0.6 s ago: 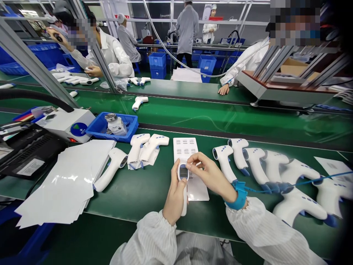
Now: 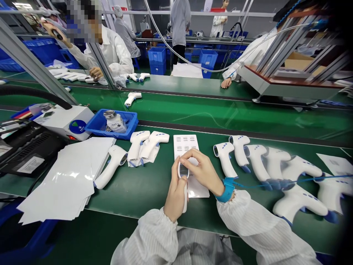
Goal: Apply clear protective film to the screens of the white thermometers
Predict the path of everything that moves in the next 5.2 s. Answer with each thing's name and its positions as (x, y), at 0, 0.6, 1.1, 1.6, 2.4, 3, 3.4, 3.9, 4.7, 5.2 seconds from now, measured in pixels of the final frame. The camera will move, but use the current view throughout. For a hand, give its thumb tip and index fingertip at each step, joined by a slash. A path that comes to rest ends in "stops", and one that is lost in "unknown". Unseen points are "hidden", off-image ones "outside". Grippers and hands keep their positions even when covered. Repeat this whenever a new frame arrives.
white infrared thermometer: (184, 183) (181, 166) (196, 102) stops
white infrared thermometer: (154, 141) (154, 141) (155, 138) (177, 178) (183, 179) stops
left hand: (183, 172)/(176, 158) (179, 168)/(168, 145) (155, 148)/(153, 142) (183, 168)/(168, 155) (190, 172)/(177, 156) (190, 172)/(180, 154) (190, 173)/(180, 155) (190, 173)/(179, 156) (190, 173)/(179, 157) (186, 169)/(178, 155)
right hand: (182, 160)/(182, 164) (181, 176)/(177, 163) (177, 123)/(178, 119) (189, 160)/(186, 160) (191, 167)/(191, 170) (189, 167)/(189, 170) (188, 163)/(188, 164) stops

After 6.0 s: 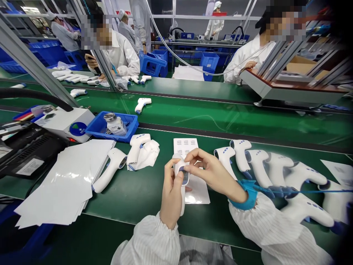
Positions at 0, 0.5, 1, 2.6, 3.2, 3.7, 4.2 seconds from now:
white infrared thermometer: (181, 183) (178, 172) (180, 185) (190, 102) stops
white infrared thermometer: (137, 144) (137, 144) (137, 144) (137, 142) (178, 187) (170, 171) (171, 172)
left hand: (179, 169)/(178, 162) (178, 173)/(175, 161) (179, 169)/(174, 158) (138, 154)/(134, 147) (187, 176)/(171, 161) (176, 165)/(165, 151) (178, 167)/(169, 152)
right hand: (186, 166)/(187, 164) (188, 177)/(192, 181) (191, 170)/(193, 165) (184, 130)/(185, 123) (180, 159)/(173, 155) (186, 186)/(183, 190) (184, 187)/(184, 191)

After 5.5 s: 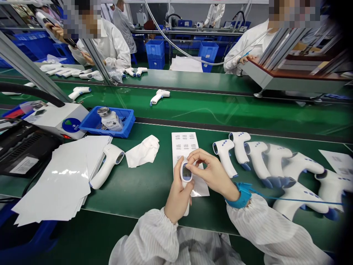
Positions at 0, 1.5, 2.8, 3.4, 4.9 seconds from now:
white infrared thermometer: (186, 183) (185, 184) (189, 105) (109, 96) (109, 96)
white infrared thermometer: (108, 163) (108, 163) (108, 160) (174, 173) outside
left hand: (192, 178)/(182, 158) (192, 185)/(180, 158) (114, 168)/(103, 157) (180, 177)/(167, 154) (35, 226)/outside
right hand: (188, 166)/(190, 168) (184, 169)/(184, 162) (186, 116)/(189, 108) (179, 150)/(167, 144) (184, 172)/(184, 170)

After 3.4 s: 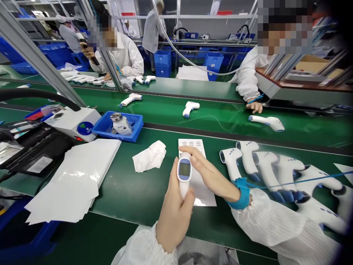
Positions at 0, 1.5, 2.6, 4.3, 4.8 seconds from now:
white infrared thermometer: (184, 180) outside (178, 165) (136, 167) (114, 161)
white wiping cloth: (150, 157) (150, 157) (150, 157) (158, 150) (153, 146)
left hand: (189, 185)/(176, 160) (51, 224)/outside (186, 166)/(177, 148) (144, 167)/(133, 150) (112, 161)/(100, 145)
right hand: (190, 158)/(178, 151) (192, 179)/(192, 177) (189, 174)/(188, 176) (159, 136)/(158, 135) (159, 135)/(158, 130)

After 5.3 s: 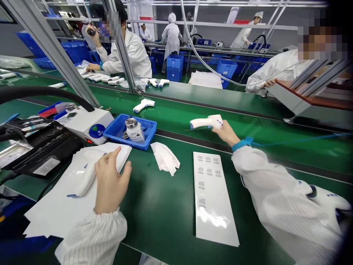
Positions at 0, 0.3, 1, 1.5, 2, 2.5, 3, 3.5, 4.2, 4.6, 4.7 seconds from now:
white infrared thermometer: (210, 122) (199, 196) (213, 200) (218, 207) (215, 207) (218, 201) (242, 241) (250, 251) (250, 251) (247, 249) (247, 249)
left hand: (129, 160)/(120, 146) (203, 193)/(187, 160) (204, 185)/(191, 162) (205, 189)/(196, 164) (201, 191)/(195, 165) (205, 189)/(199, 161) (223, 215)/(209, 182) (220, 217)/(211, 183) (226, 217)/(209, 183) (219, 211)/(206, 183) (219, 211)/(206, 183)
right hand: (209, 132)/(212, 124) (201, 180)/(195, 165) (206, 195)/(203, 198) (205, 197)/(205, 201) (205, 200)/(203, 195) (216, 246)/(218, 252) (224, 202)/(223, 206) (225, 200)/(225, 204) (222, 198)/(222, 202) stops

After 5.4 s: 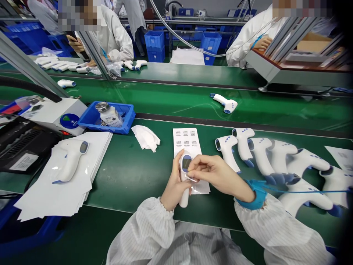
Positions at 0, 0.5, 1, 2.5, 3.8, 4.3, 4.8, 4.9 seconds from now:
white infrared thermometer: (185, 177) (184, 177) (185, 177) (186, 176) (180, 166) (150, 172) (143, 160) (143, 163)
white infrared thermometer: (226, 103) (226, 103) (226, 103) (226, 103) (226, 103) (166, 98) (169, 109) (170, 112)
left hand: (195, 183)/(183, 150) (192, 185)/(183, 150) (193, 185)/(184, 150) (189, 169)/(184, 151) (182, 166)/(172, 148) (149, 159)/(140, 147) (142, 153)/(134, 139) (143, 155)/(136, 140)
right hand: (189, 172)/(190, 173) (189, 165)/(188, 161) (189, 164)/(188, 161) (191, 160)/(191, 155) (188, 154)/(191, 146) (166, 96)/(171, 95) unknown

